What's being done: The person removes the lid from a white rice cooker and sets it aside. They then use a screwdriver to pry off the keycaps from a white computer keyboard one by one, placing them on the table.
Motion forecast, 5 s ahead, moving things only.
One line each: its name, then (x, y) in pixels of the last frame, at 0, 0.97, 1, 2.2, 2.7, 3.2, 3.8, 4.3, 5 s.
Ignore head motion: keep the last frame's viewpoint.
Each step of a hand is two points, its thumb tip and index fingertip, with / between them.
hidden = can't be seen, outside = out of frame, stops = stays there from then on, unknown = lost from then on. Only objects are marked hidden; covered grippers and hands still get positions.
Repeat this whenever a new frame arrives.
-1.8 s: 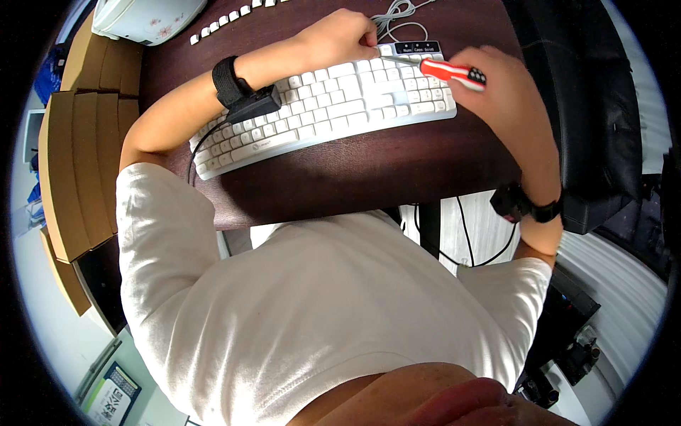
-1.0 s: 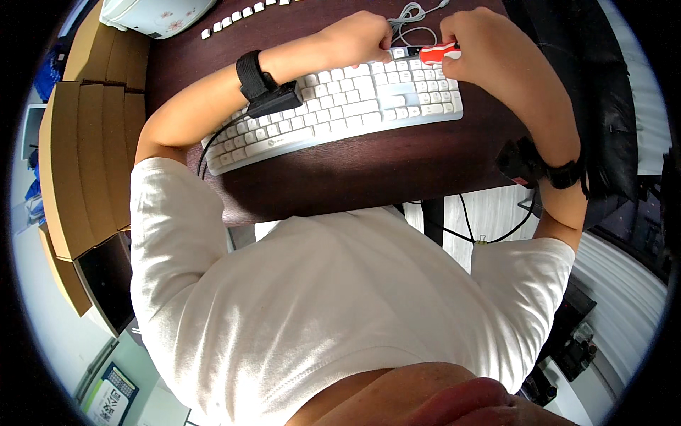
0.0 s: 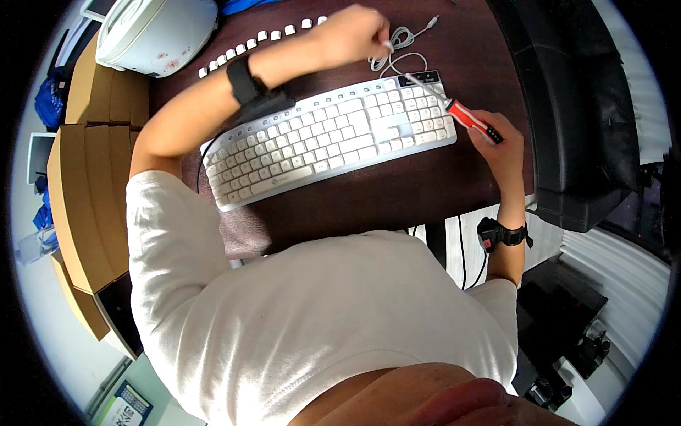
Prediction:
red-handled screwdriver: (458, 111) (472, 101) (473, 100) (474, 105) (446, 92) (451, 113) (477, 107) (475, 105) (484, 97)
white keycap: (387, 46) (385, 15) stops
white keycap: hidden hidden hidden hidden (391, 82) (391, 81) (396, 43) (399, 15) (399, 15)
left hand: (386, 50)/(378, 41) outside outside (381, 79)/(384, 52) (391, 86)/(385, 74) (392, 88)/(382, 81) (398, 16)/(392, 7) (390, 11)/outside (203, 161)/(203, 150)
right hand: (471, 128)/(474, 113) (482, 118)/(481, 110) (482, 118)/(482, 110) (492, 118)/(493, 103) (465, 99)/(465, 86) (469, 127)/(469, 112) (484, 123)/(485, 113) (483, 122)/(484, 113) (495, 112)/(497, 100)

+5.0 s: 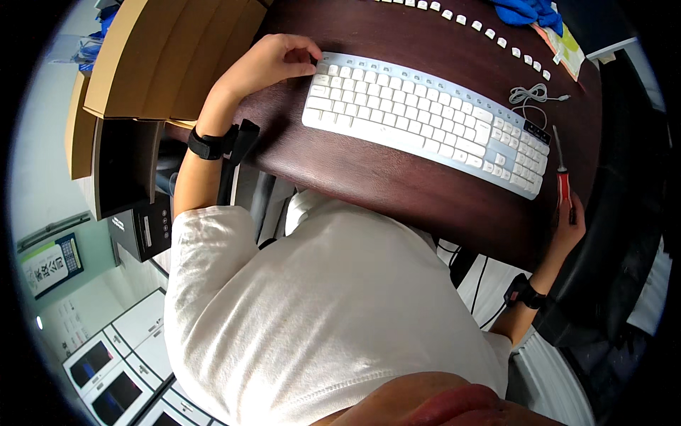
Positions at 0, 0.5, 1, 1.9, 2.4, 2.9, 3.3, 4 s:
red-handled screwdriver: (563, 181) (384, 86) (335, 49) (337, 28) (381, 33) (392, 42) (382, 37) (322, 53)
white keycap: (322, 67) (332, 70) stops
left hand: (314, 67)/(319, 57) (329, 77)/(338, 67) (336, 73)/(340, 70) stops
right hand: (564, 198)/(570, 189) (421, 104)/(423, 80) (375, 50)/(372, 37) (386, 22)/(372, 11) (418, 31)/(401, 24) (420, 44)/(401, 37) (419, 35)/(400, 28) (369, 49)/(375, 43)

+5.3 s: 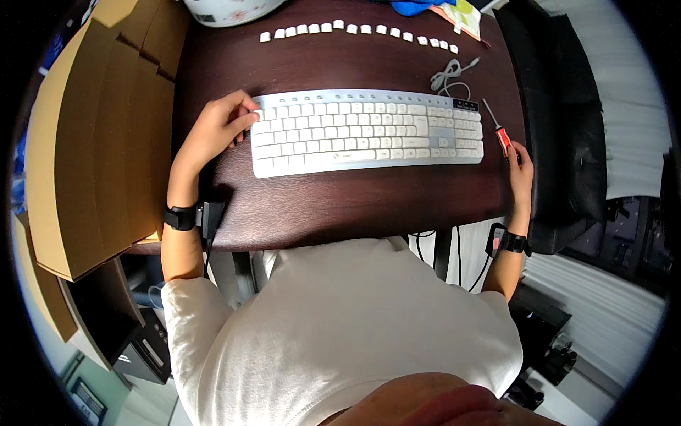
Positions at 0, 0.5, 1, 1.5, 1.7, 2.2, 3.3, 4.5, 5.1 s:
white keycap: (259, 114) (259, 86) (260, 62) (262, 41) (264, 39) (259, 40) (261, 40) (305, 38) (315, 44)
blue cloth: (417, 5) (417, 5) outside outside outside (555, 61) (520, 58) (520, 58) (494, 58)
white and green patterned cloth: (462, 18) (462, 18) (462, 18) (462, 18) (462, 18) (462, 18) outside outside (447, 12)
left hand: (255, 118)/(253, 119) (240, 89)/(236, 94) (253, 48)/(251, 32) (259, 48)/(256, 43) (261, 44)/(257, 40) (258, 44)/(253, 42) (262, 43)/(257, 42) (303, 41)/(303, 40) (313, 48)/(311, 46)
right hand: (508, 146)/(508, 140) (511, 104)/(515, 92) outside outside outside (571, 25)/(585, 22) outside outside (492, 46)/(504, 42)

